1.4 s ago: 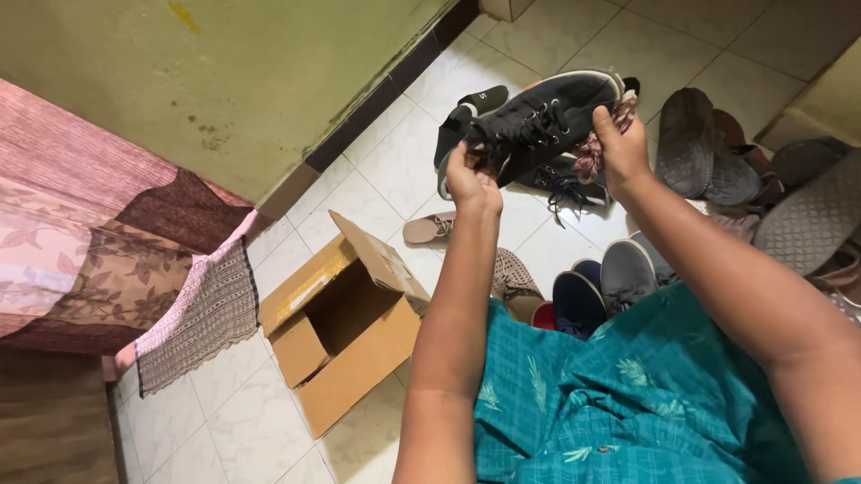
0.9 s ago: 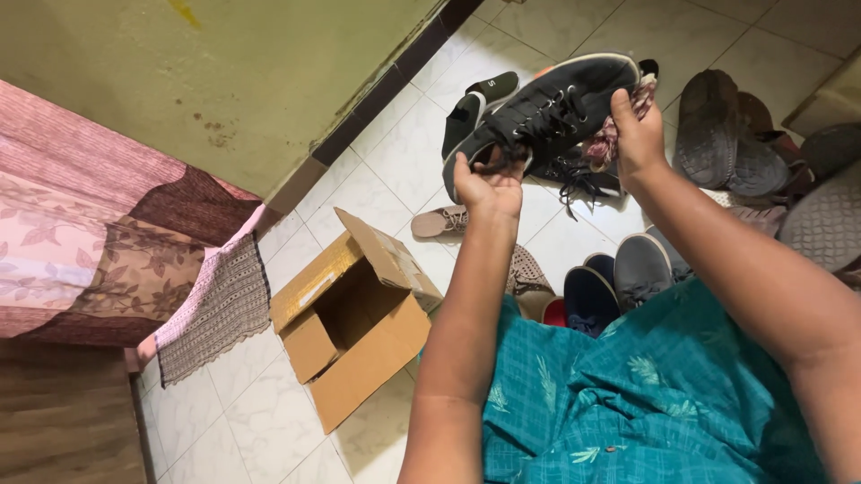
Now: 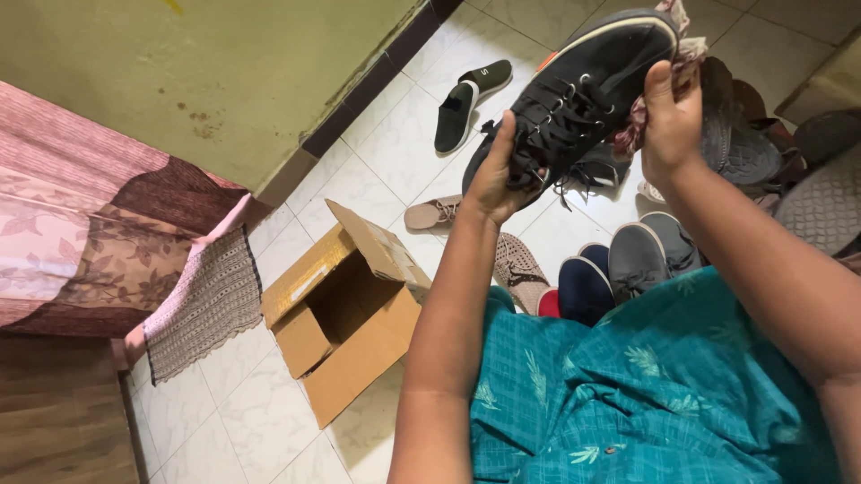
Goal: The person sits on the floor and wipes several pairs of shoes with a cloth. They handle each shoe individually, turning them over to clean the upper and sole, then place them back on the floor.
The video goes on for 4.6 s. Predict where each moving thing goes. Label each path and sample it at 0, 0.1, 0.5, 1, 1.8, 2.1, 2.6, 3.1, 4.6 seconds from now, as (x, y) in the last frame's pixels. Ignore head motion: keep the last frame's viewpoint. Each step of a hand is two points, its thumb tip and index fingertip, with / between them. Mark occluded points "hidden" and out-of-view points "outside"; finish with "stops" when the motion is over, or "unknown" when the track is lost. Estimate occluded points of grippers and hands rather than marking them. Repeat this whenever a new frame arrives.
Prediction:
black lace-up sneaker: (572, 108) (572, 104) (558, 110) (535, 102) (534, 120) (541, 123) (549, 124) (540, 121) (496, 143)
pink patterned cleaning cloth: (659, 83) (662, 83) (642, 88) (682, 44) (603, 42) (625, 34) (663, 25) (673, 10) (500, 158)
left hand: (510, 114)/(546, 123) (521, 117)/(554, 121) (532, 133)/(550, 131) (509, 119)/(531, 106) (546, 135)/(554, 134) (549, 141)/(557, 140) (545, 147)/(550, 147) (527, 141)/(532, 142) (536, 145)/(532, 126)
right hand: (665, 66)/(642, 52) (670, 65)/(648, 45) (650, 56)/(621, 54) (716, 40)/(688, 28) (597, 64)/(591, 43) (617, 49)/(621, 37) (650, 45)/(647, 37) (670, 21)/(665, 15) (536, 136)/(524, 120)

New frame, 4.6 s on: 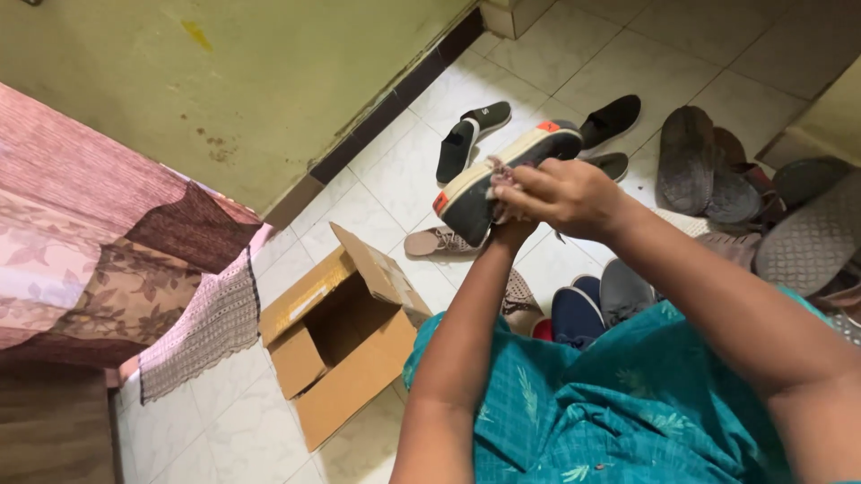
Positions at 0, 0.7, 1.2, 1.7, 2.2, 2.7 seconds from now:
black lace-up sneaker: (500, 175) (493, 183) (492, 175) (501, 161) (516, 161) (518, 170)
pink patterned cleaning cloth: (503, 186) (537, 141) (521, 161) (571, 111) (597, 90) (604, 96)
left hand: (539, 177)/(535, 160) (533, 187)/(529, 161) (529, 181)/(523, 159) (519, 173)/(524, 178) (521, 173)/(525, 171) (511, 181)/(515, 175)
right hand: (537, 166)/(526, 151) (561, 140)/(544, 124) (555, 149)/(529, 138) (584, 132)/(564, 108) (605, 111)/(585, 98) (606, 117)/(587, 101)

